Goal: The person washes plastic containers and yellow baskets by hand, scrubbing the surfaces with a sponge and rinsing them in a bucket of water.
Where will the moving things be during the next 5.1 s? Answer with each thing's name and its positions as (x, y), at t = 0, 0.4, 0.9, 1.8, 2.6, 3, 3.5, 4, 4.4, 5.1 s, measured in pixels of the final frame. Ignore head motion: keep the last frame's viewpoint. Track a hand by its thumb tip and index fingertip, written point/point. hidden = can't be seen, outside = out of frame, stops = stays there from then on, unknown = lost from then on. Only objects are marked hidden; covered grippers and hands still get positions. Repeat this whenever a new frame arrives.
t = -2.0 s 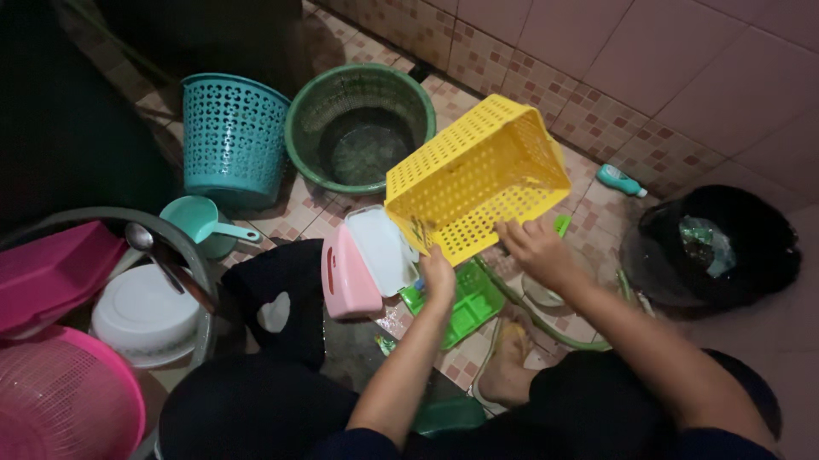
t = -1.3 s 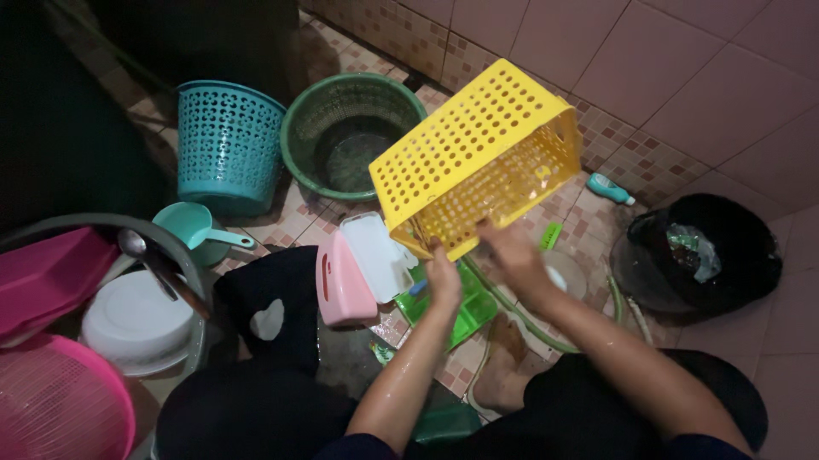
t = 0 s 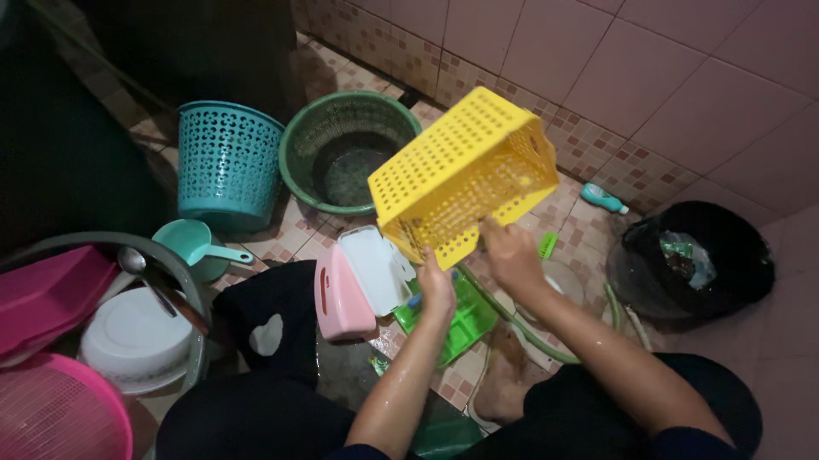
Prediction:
yellow perforated plastic basket: (463, 176) (474, 181) (493, 197) (504, 224) (486, 227) (514, 244) (521, 232) stops
dark scrubbing sponge: (486, 224) (498, 217) (464, 233) (529, 220) (572, 273) (549, 291) (567, 258) (508, 237) (527, 251) (521, 255)
left hand: (425, 250)/(433, 240) (434, 253)/(445, 249) (443, 258)/(449, 257) (448, 271)/(446, 257) (450, 258)/(442, 250) (484, 271)/(479, 266) (480, 240)/(455, 224) (479, 245)/(458, 219) stops
right hand: (488, 249)/(479, 226) (495, 230)/(490, 226) (471, 250)/(459, 243) (517, 233)/(522, 228) (570, 273)/(565, 271) (555, 294)/(555, 284) (569, 261)/(566, 250) (504, 239)/(504, 241) (514, 261)/(517, 257) (508, 260)/(511, 257)

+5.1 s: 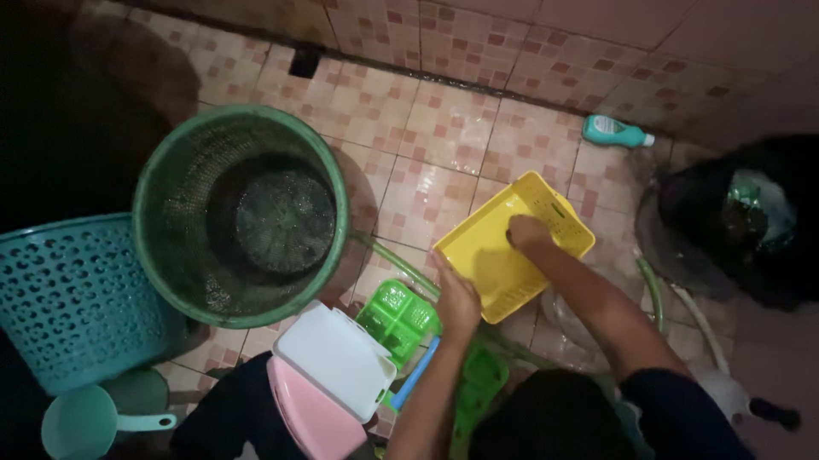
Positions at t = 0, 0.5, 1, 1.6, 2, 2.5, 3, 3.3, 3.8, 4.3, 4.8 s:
dark scrubbing sponge: (512, 235) (474, 273) (468, 265) (502, 218) (503, 203) (443, 252) (439, 258) (474, 286) (486, 243) (486, 240) (485, 262)
right hand: (499, 247)/(501, 240) (470, 273)/(470, 265) (464, 265)/(466, 262) (490, 219)/(494, 221) (494, 211)/(497, 211) (452, 250)/(450, 247) (445, 256)/(440, 253) (462, 291)/(462, 287) (480, 250)/(481, 247) (492, 263)/(492, 253) (487, 257)/(490, 256)

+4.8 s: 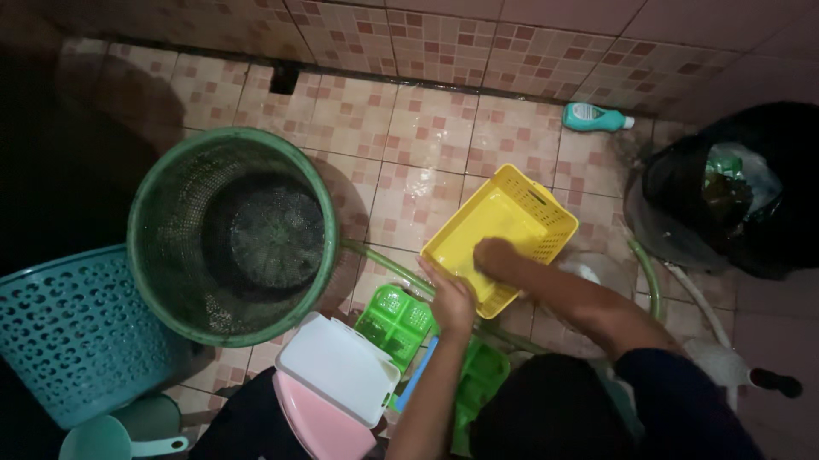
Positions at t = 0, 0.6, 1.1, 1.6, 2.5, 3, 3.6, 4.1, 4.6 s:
dark scrubbing sponge: (482, 262) (490, 235) (481, 259) (471, 265) (473, 251) (480, 265) (488, 255) (524, 226) (478, 280)
right hand: (484, 256)/(487, 255) (493, 250)/(495, 246) (488, 260)/(490, 254) (476, 271)/(476, 258) (478, 252)/(482, 255) (494, 281)/(487, 275) (494, 263)/(492, 260) (517, 221)/(520, 213) (475, 298)/(476, 292)

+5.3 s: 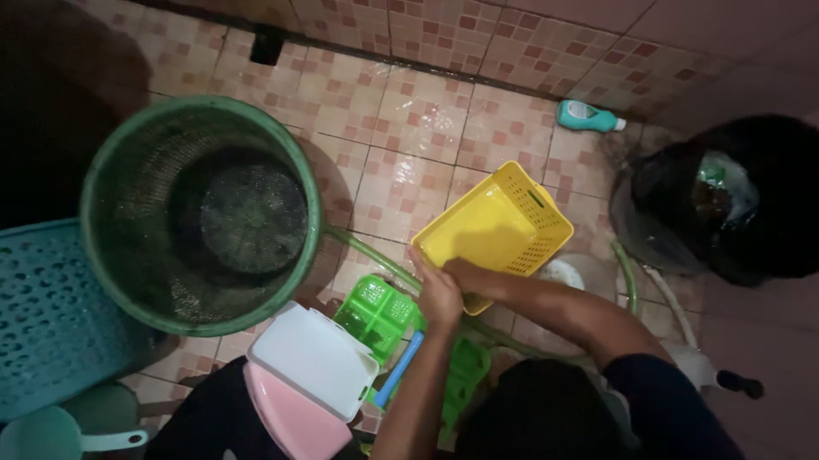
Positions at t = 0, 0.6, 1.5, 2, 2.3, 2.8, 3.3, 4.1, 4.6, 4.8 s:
yellow perforated plastic basket: (493, 234) (486, 236) (489, 238) (488, 223) (469, 218) (436, 222) (459, 231) (466, 248) (499, 241) (494, 243)
dark scrubbing sponge: (450, 270) (443, 276) (489, 222) (559, 275) (534, 276) (533, 284) (546, 267) (475, 232) (487, 246) (490, 240)
left hand: (440, 270)/(405, 248) (435, 273)/(397, 253) (447, 277)/(403, 255) (503, 285)/(490, 285) (438, 250)/(441, 249) (394, 260)/(408, 248) (426, 261)/(437, 256) (437, 268)/(446, 266) (450, 250)/(447, 253) (442, 248)/(438, 253)
right hand: (439, 281)/(440, 277) (450, 302)/(439, 290) (490, 221)/(489, 212) (564, 294)/(564, 279) (538, 288)/(537, 281) (538, 291)/(536, 275) (544, 260)/(541, 255) (463, 249)/(457, 215) (480, 264)/(480, 224) (483, 261)/(467, 236)

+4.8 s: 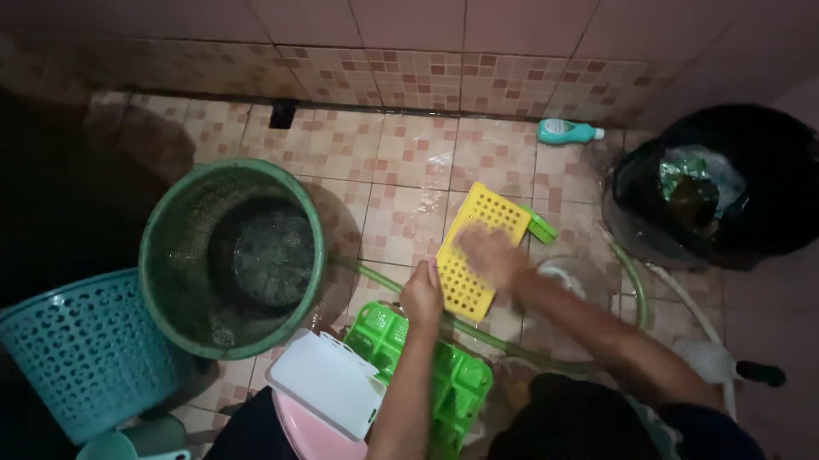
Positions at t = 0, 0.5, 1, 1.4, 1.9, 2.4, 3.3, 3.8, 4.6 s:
yellow perforated plastic basket: (480, 252) (472, 248) (477, 248) (475, 243) (473, 245) (474, 243) (447, 232) (464, 237) (466, 241)
dark scrubbing sponge: (475, 249) (492, 206) (443, 258) (463, 252) (484, 236) (512, 203) (507, 215) (551, 305) (549, 315)
left hand: (431, 260)/(430, 267) (429, 260)/(432, 264) (421, 259)/(427, 265) (417, 256)/(425, 265) (417, 257)/(426, 261) (420, 256)/(427, 262) (410, 258)/(415, 264) (423, 259)/(426, 267) (422, 266)/(426, 276)
right hand: (470, 269)/(454, 248) (471, 224)/(472, 190) (453, 234)/(448, 220) (450, 267)/(437, 240) (470, 256)/(467, 224) (482, 231)/(506, 198) (493, 232)/(495, 226) (560, 307)/(559, 300) (550, 310)/(555, 307)

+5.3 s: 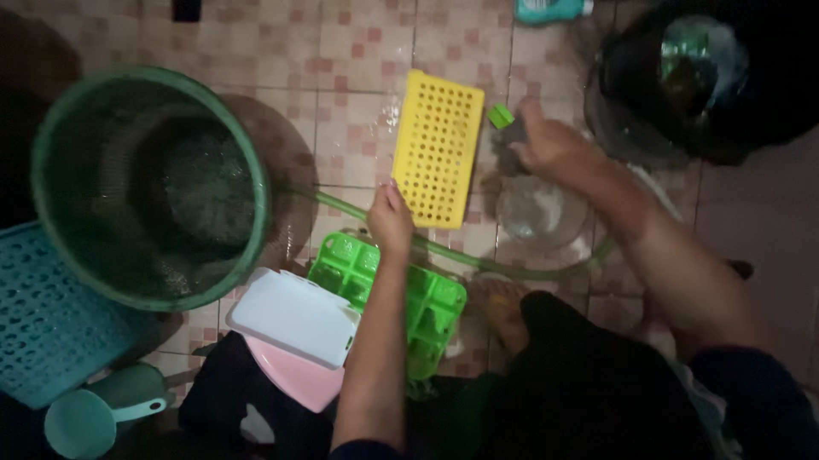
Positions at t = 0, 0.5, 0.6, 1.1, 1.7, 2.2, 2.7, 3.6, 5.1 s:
yellow perforated plastic basket: (438, 149) (427, 146) (428, 146) (428, 146) (431, 144) (433, 144) (433, 149) (436, 148) (403, 158)
dark scrubbing sponge: (512, 143) (432, 145) (432, 165) (461, 105) (452, 171) (458, 108) (452, 116) (439, 185) (429, 187)
left hand: (391, 184)/(398, 192) (385, 174)/(391, 184) (385, 173)/(391, 182) (389, 175)/(395, 182) (392, 173)/(398, 182) (394, 176)/(399, 182) (394, 179)/(400, 188) (395, 180)/(401, 188) (420, 210)/(437, 207)
right hand: (510, 151)/(518, 127) (432, 154)/(437, 129) (432, 165)/(439, 146) (455, 119)/(459, 126) (455, 131)/(465, 129) (456, 127)/(463, 122) (452, 115)/(458, 118) (440, 178)/(446, 176) (430, 196)/(430, 188)

